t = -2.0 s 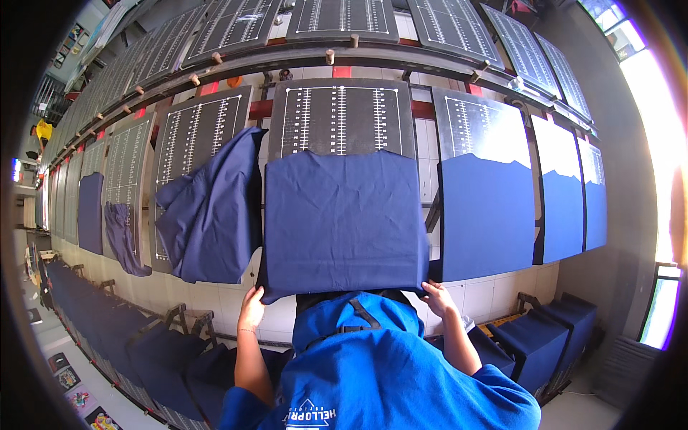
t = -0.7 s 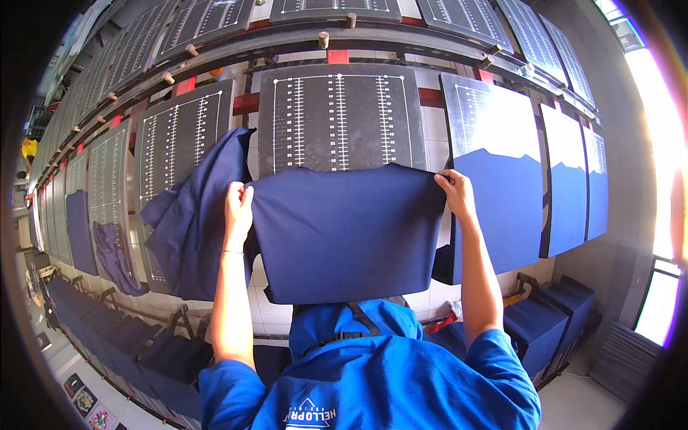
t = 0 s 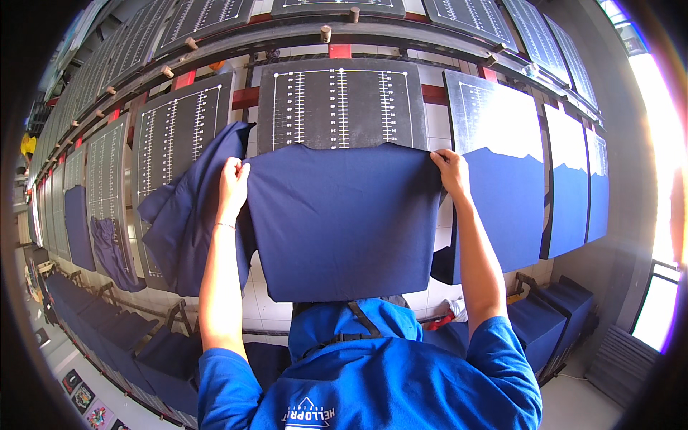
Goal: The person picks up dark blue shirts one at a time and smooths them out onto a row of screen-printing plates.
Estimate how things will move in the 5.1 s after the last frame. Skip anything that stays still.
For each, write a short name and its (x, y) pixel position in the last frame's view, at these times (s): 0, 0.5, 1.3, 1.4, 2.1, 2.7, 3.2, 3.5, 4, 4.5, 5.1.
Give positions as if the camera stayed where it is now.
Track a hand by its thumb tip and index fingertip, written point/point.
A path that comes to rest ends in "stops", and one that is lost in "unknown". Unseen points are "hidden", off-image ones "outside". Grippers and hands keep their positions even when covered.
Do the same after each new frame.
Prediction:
left hand: (248, 164)/(240, 171) (279, 159)/(256, 143) (249, 251)/(262, 248) (249, 250)/(261, 247) (258, 254)/(276, 254) (270, 309)/(279, 307) (324, 293)/(302, 271) (320, 178)/(296, 153) (322, 164)/(302, 138) (395, 293)/(397, 262) (394, 178)/(389, 149)
right hand: (432, 154)/(435, 154) (409, 153)/(421, 131) (434, 258)/(423, 256) (434, 259)/(423, 257) (337, 263)/(327, 235) (278, 188)/(280, 149) (323, 161)/(337, 125) (354, 296)/(342, 264) (378, 264)/(381, 226) (399, 157)/(419, 132) (427, 190)/(426, 195)

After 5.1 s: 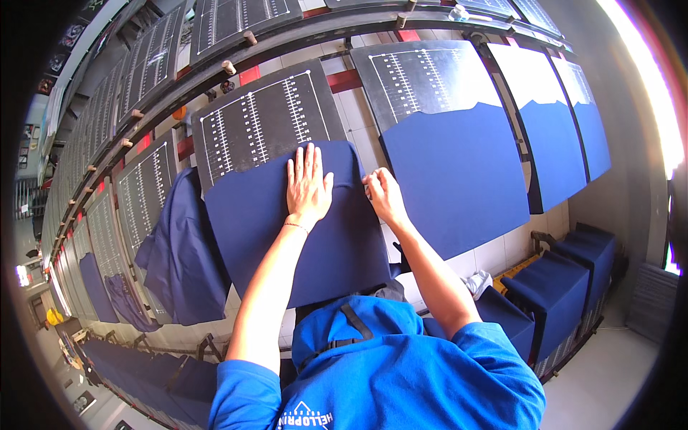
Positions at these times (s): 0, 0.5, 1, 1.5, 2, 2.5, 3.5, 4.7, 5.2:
dark blue shirt: (184, 254) (184, 254) (184, 254) (184, 254) (184, 254) (184, 254) (122, 300) (133, 301) (181, 237)
left hand: (329, 174)/(315, 149) (331, 169)/(318, 143) (351, 176)/(335, 149) (322, 252)/(304, 224) (256, 211)/(240, 191) (197, 324)/(200, 319) (145, 315)/(145, 305) (128, 351)/(127, 347) (163, 296)/(176, 293)
right hand: (366, 176)/(370, 182) (359, 158)/(363, 167) (370, 151)/(376, 137) (321, 180)/(326, 143) (288, 303)/(295, 268) (232, 187)/(248, 156) (104, 306)/(108, 305) (241, 355)/(244, 354) (248, 274)/(255, 271)

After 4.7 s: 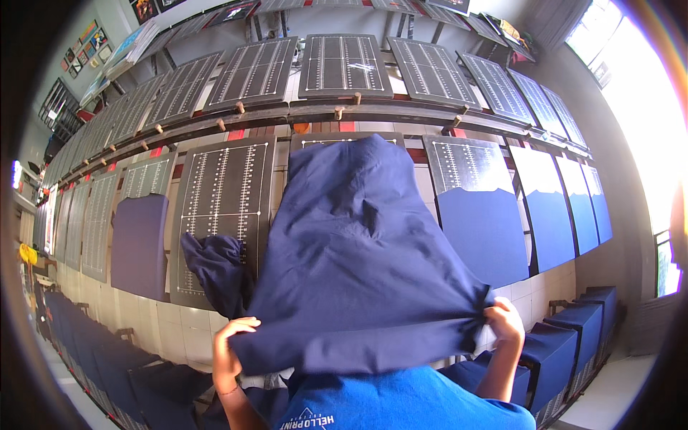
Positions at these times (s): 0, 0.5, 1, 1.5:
dark blue shirt: (360, 258) (349, 230) (353, 256) (358, 262)
left hand: (249, 340)/(251, 333) (278, 289)/(291, 291) (274, 321)/(285, 322) (284, 322)/(290, 316)
right hand: (487, 311)/(484, 313) (421, 277)/(413, 281) (427, 313)/(422, 312) (437, 317)/(434, 315)

